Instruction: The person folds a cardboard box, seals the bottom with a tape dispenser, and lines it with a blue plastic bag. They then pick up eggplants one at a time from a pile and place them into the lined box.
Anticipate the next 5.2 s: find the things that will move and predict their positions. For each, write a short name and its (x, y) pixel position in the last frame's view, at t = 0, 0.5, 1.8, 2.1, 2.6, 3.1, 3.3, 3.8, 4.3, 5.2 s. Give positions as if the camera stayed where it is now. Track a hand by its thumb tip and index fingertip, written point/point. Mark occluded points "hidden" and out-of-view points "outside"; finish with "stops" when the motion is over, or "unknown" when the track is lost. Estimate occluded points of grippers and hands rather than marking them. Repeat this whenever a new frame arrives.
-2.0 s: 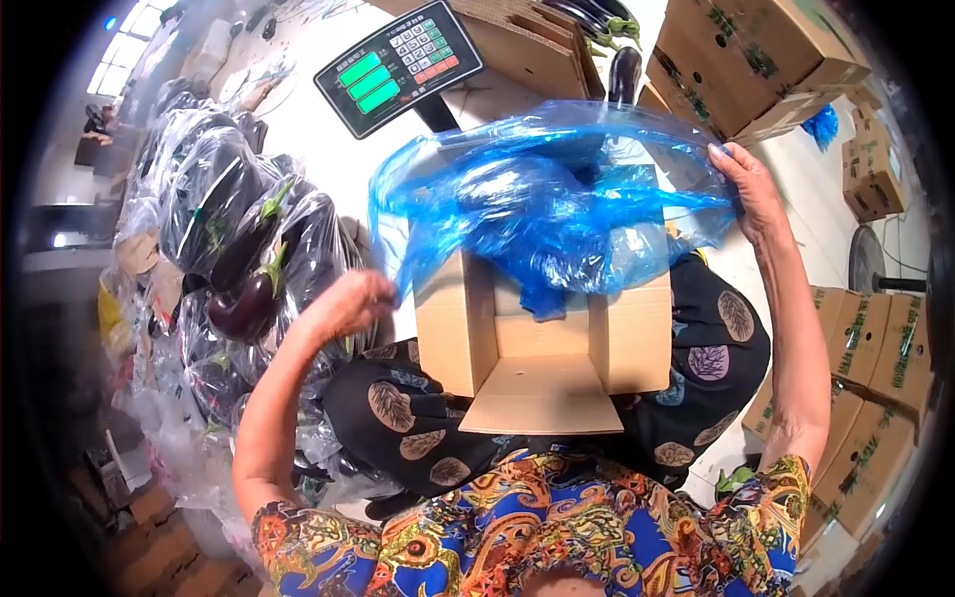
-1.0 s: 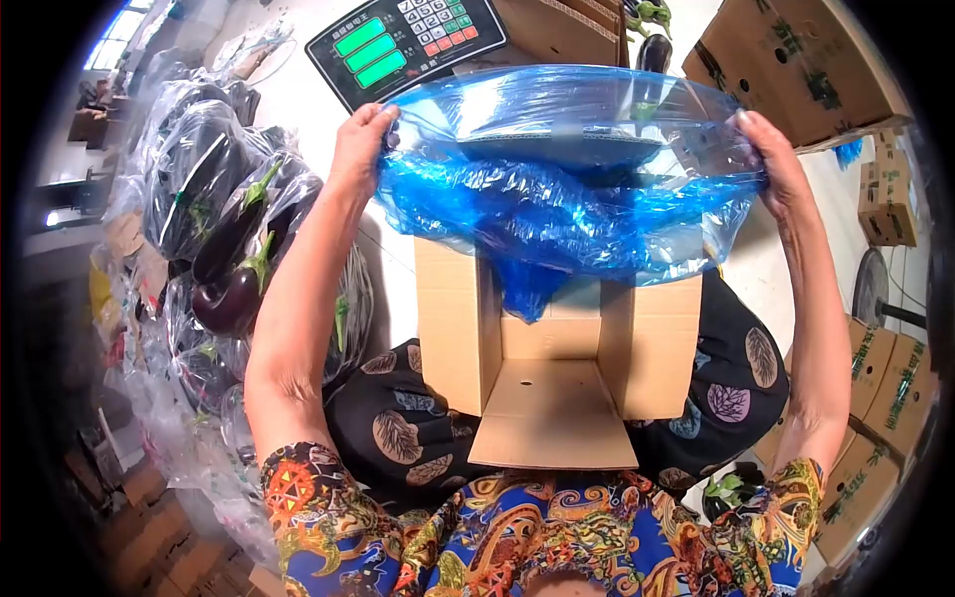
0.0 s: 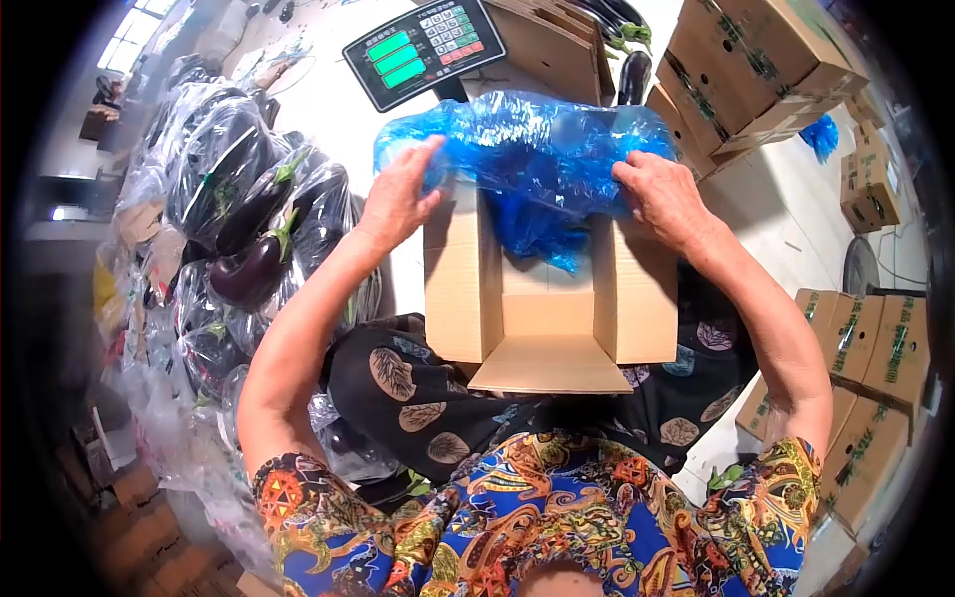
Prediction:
open cardboard box: (548, 269) (548, 269) (548, 269) (548, 269) (548, 269) (548, 269) (548, 269) (548, 269) (566, 226) (526, 280)
blue plastic liner bag: (537, 167) (542, 206) (524, 305) (524, 299) (525, 245) (545, 233) (543, 221) (552, 227) (570, 222) (528, 282)
left hand: (435, 192)/(437, 139) (447, 269)/(457, 263) (414, 267)/(419, 217) (410, 235)/(408, 223) (456, 115)/(450, 115) (543, 73)/(529, 73) (539, 55)/(535, 66) (530, 56)/(522, 64) (510, 126)/(514, 124) (443, 201)/(452, 190)
right hand: (632, 195)/(624, 177) (693, 292)/(696, 295) (603, 254)/(606, 204) (580, 225)/(583, 212) (628, 187)/(624, 183) (669, 146)/(665, 153) (666, 120)/(658, 125) (662, 132)/(653, 140) (649, 117)/(670, 114) (619, 190)/(618, 213)

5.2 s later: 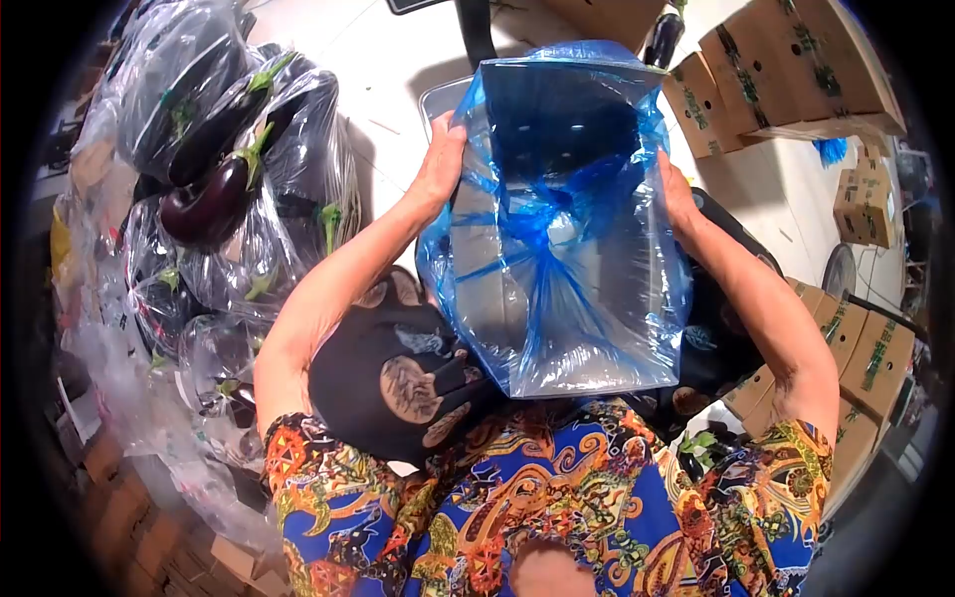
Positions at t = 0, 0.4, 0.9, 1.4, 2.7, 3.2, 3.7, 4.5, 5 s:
open cardboard box: (564, 231) (544, 202) (557, 174) (555, 209) stops
blue plastic liner bag: (555, 231) (538, 206) (556, 174) (554, 209) stops
dark purple eggplant with a small blemish: hidden hidden (227, 418) (242, 410) (190, 160) (380, 198) (453, 210) (466, 200) (470, 204)
left hand: (462, 124)/(467, 114) (458, 133)/(457, 127) (305, 351)/(300, 339) (268, 405)/(253, 404) (157, 155)/(229, 97) (371, 172)/(463, 116) (400, 123)/(452, 128) (462, 149)/(475, 120) (451, 173)/(476, 128)
right hand: (655, 148)/(642, 169) (654, 156)/(668, 147) (558, 226)/(551, 214) (566, 213)/(564, 203) (402, 125)/(406, 122) (404, 165)/(445, 100) (447, 232)/(477, 158) (471, 248)/(506, 162) (483, 255)/(508, 165)

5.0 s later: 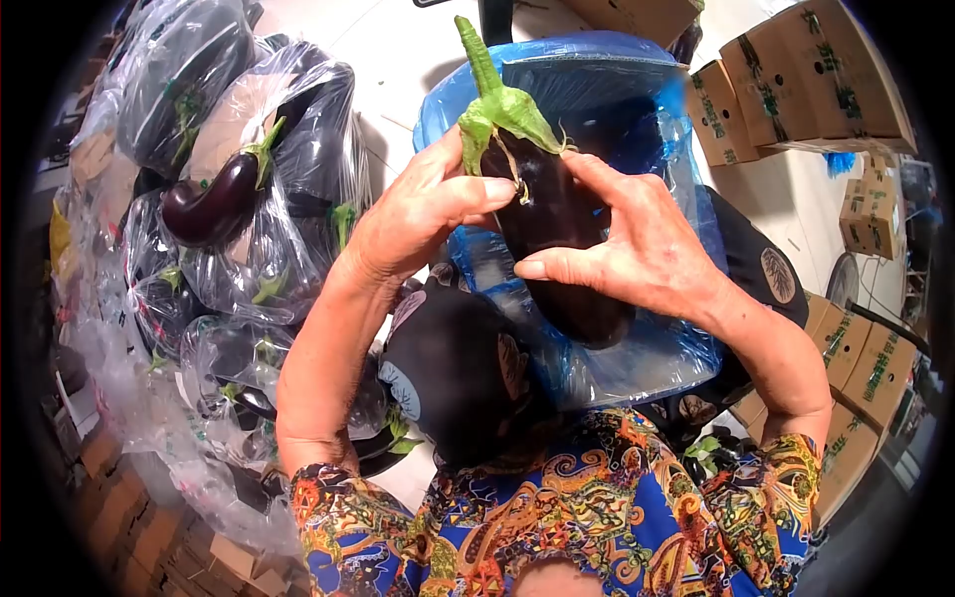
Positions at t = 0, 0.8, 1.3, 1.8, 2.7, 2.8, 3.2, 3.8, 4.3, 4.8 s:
dark purple eggplant with a small blemish: (552, 221) (549, 222) (557, 229) (581, 250) hidden hidden hidden hidden hidden (564, 259)
plump glossy purple eggplant: hidden hidden hidden hidden (263, 399) (266, 396) (241, 433) (226, 397) (349, 378) (621, 196)
left hand: (510, 180)/(527, 132) (525, 193)/(531, 147) (542, 183)/(536, 157) (498, 174)/(488, 118) (271, 395)/(253, 411) (278, 388)/(267, 405) (246, 442)/(232, 429) (176, 418)/(228, 342) (247, 233)/(388, 228) (331, 261)/(371, 231)
right hand: (535, 270)/(558, 173) (527, 266)/(557, 178) (528, 256)/(544, 178) (548, 220)/(550, 211) (582, 195)/(584, 200) (587, 194)/(591, 201) (590, 213)/(594, 205) (500, 246)/(485, 194) (402, 370)/(207, 353) (602, 192)/(638, 187)

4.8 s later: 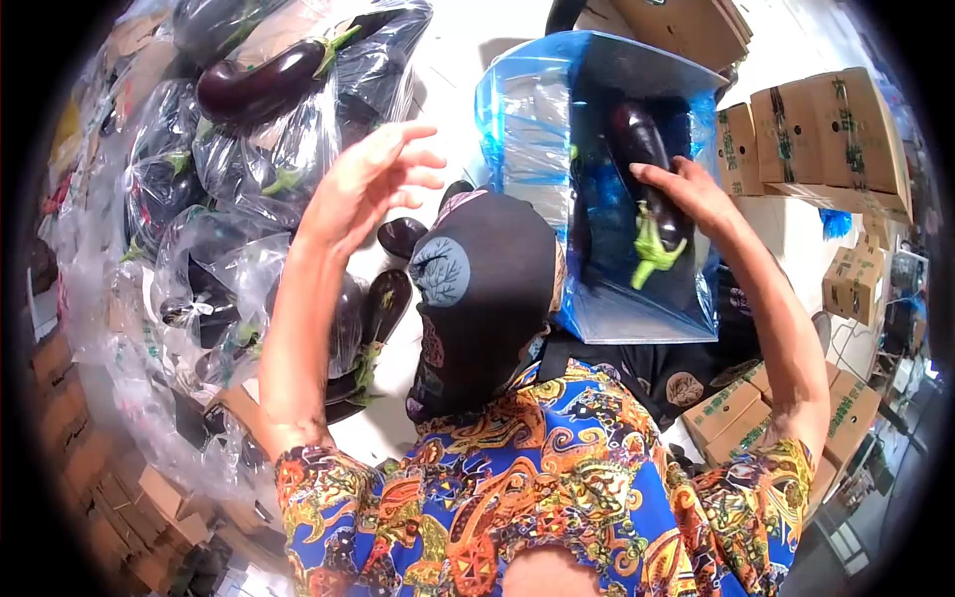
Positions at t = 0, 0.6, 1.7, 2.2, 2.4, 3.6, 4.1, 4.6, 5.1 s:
curved purple eggplant: hidden hidden (228, 335) (228, 335) (228, 335) (246, 313) (263, 261) (295, 235) (375, 251)
open clear plastic bag of eggplants: (239, 298) (239, 298) (256, 321) (247, 315) (248, 305) (258, 291) stops
left hand: (396, 135)/(431, 132) (269, 313)/(261, 292) (355, 332)/(327, 312) (315, 321)/(269, 303) (322, 290)/(307, 271) (194, 392)/(211, 334) (223, 336)/(205, 272) (307, 269)/(227, 250) (385, 269)/(335, 239)
right hand: (636, 168)/(661, 179) (621, 179)/(646, 164) (585, 163)/(580, 146) (540, 133)/(543, 125) (333, 193)/(343, 164) (288, 296)/(210, 256) (283, 299)/(313, 239) (317, 260)/(318, 219) (360, 211)/(357, 181)

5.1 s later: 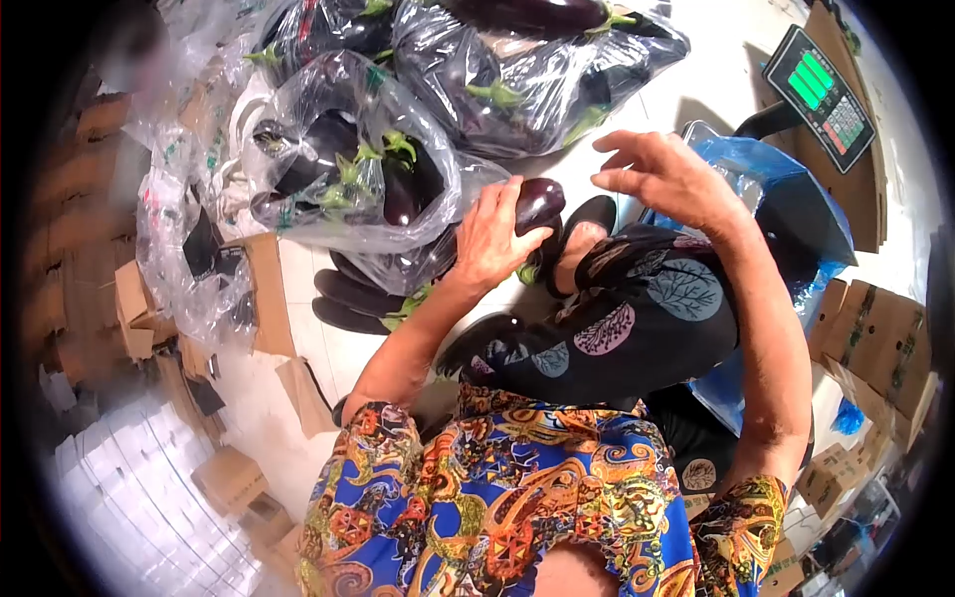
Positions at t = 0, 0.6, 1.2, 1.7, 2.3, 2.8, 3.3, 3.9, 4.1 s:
curved purple eggplant: (522, 209) (509, 275) (513, 299) stops
dark eggplant with a long scar: (403, 182) (403, 182) (391, 176) (357, 189) (542, 218) (813, 265) (804, 336) (815, 336) (799, 343)
left hand: (544, 234)/(517, 177) (516, 295)/(512, 252) (414, 194)/(374, 176) (338, 217)/(349, 175) (495, 294)/(512, 220) (712, 195)/(821, 224) (763, 283)/(841, 269) (798, 360)/(803, 292) (808, 358)/(794, 291)
right hand: (601, 179)/(599, 150) (598, 175)/(600, 153) (597, 183)/(599, 158) (587, 187)/(587, 161) (606, 193)/(641, 196) (774, 261)/(816, 171) (819, 340)/(792, 331) (893, 352)/(863, 315) (853, 285)/(831, 276)

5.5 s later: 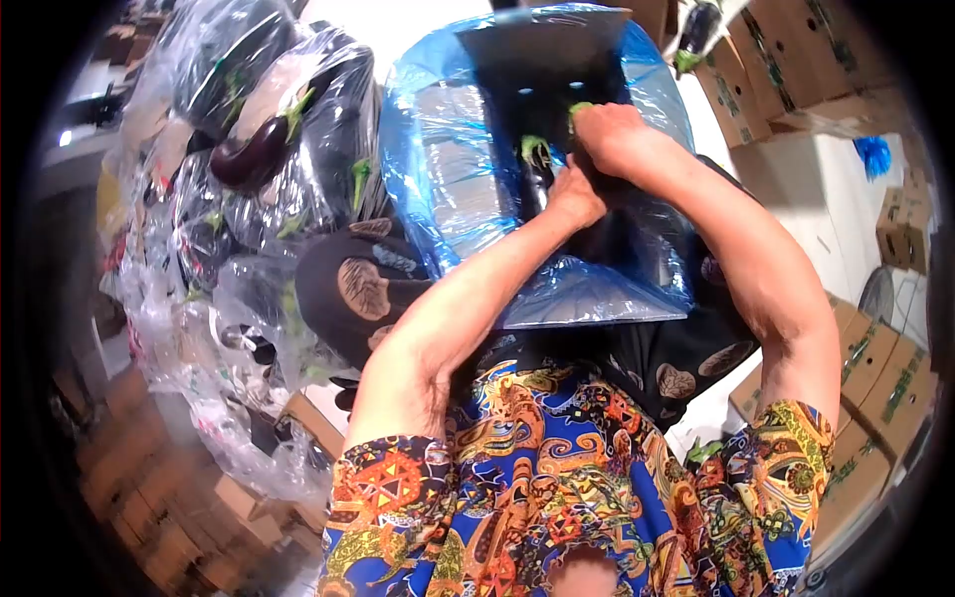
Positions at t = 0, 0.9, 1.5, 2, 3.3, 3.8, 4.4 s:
dark eggplant with a long scar: (585, 187) (599, 151) (570, 164) stops
thick reddish-purple eggplant: hidden hidden (339, 336) (339, 336) (356, 323) (272, 382) (238, 377)
open clear plastic bag of eggplants: (246, 321) (275, 335) (276, 355) (277, 368) (251, 364) (257, 373) (260, 388)
left hand: (616, 180)/(602, 162) (330, 345)/(324, 343) (385, 355)/(381, 350) (396, 368)/(381, 346) (368, 318)/(372, 325) (243, 418)/(262, 390) (247, 434)/(243, 369)
right hand: (594, 142)/(593, 138) (590, 154)/(571, 119) (405, 196)/(382, 177) (331, 338)/(303, 344) (359, 342)/(363, 335) (361, 323)/(353, 315) (332, 298)/(308, 298)

